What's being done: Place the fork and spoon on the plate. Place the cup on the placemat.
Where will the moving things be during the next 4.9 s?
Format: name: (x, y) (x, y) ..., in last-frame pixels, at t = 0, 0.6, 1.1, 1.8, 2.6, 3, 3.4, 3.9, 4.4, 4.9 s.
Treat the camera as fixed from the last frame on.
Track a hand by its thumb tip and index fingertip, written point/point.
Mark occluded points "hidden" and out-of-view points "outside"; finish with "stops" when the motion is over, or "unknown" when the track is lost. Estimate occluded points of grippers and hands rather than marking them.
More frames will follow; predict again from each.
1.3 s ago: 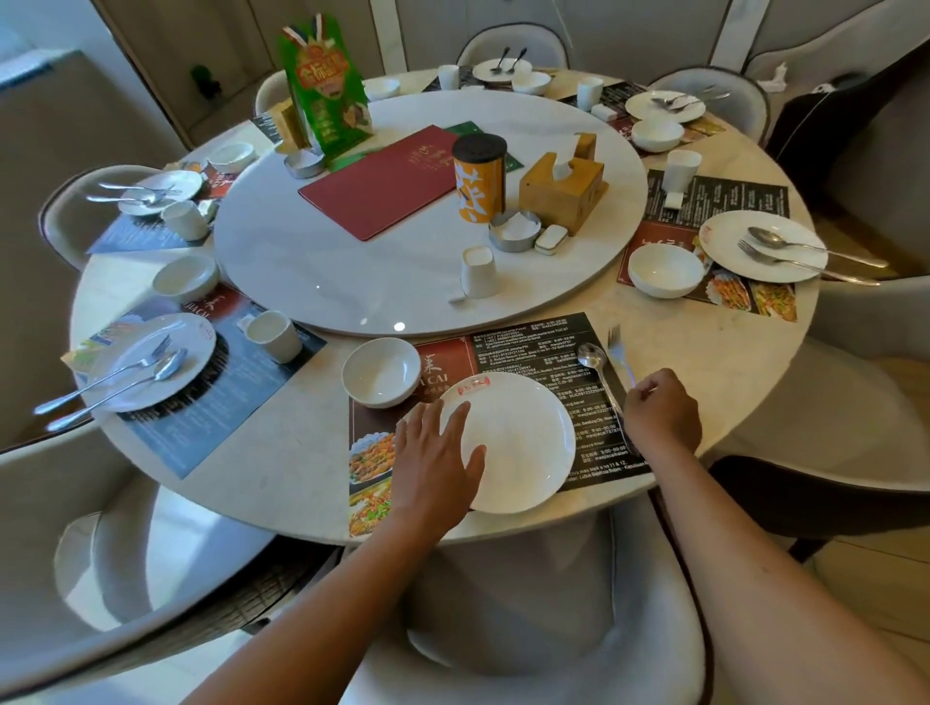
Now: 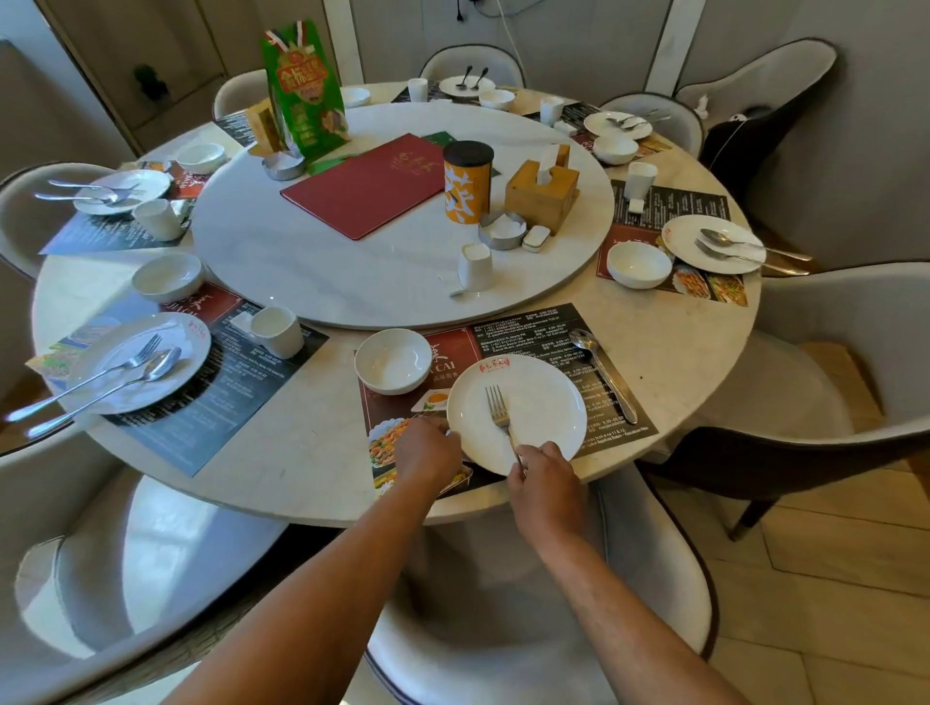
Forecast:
silver fork: (509, 433) (513, 457) stops
silver spoon: (603, 374) (603, 374) (601, 352) (549, 426) (544, 431) (548, 448) stops
small white ceramic chopstick rest: (458, 292) (458, 292) (458, 292) (458, 292) (458, 292) (458, 292) (458, 292) (462, 279) (480, 302) (525, 332)
left hand: (450, 433)/(453, 424) (493, 410)/(477, 381) (525, 397)/(503, 368) (498, 432)/(475, 402) (498, 431)/(481, 399) (486, 366)/(472, 357) (471, 284)/(448, 285) (467, 287)/(454, 294) (472, 308)/(464, 303) (510, 333)/(512, 321)
right hand: (519, 456)/(518, 444) (580, 401)/(588, 390) (610, 367)/(607, 357) (559, 443)/(547, 417) (551, 444)/(549, 429) (554, 382)/(563, 364) (519, 302)/(524, 284) (519, 304)/(518, 286) (538, 305)/(537, 292) (561, 338)/(554, 328)

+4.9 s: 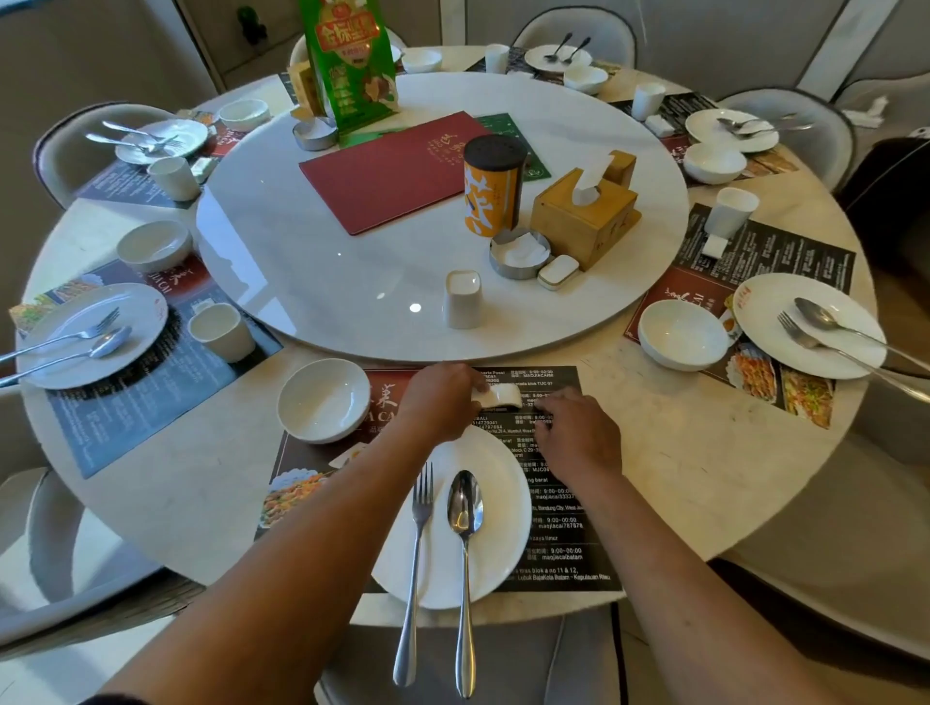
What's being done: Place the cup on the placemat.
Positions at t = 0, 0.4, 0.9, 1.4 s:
left hand: (477, 394)/(486, 379) (477, 391)/(488, 375) (447, 348)/(437, 330) (447, 357)/(432, 334)
right hand: (539, 417)/(537, 399) (541, 418)/(538, 399) (525, 357)/(528, 326) (478, 294)/(452, 274)

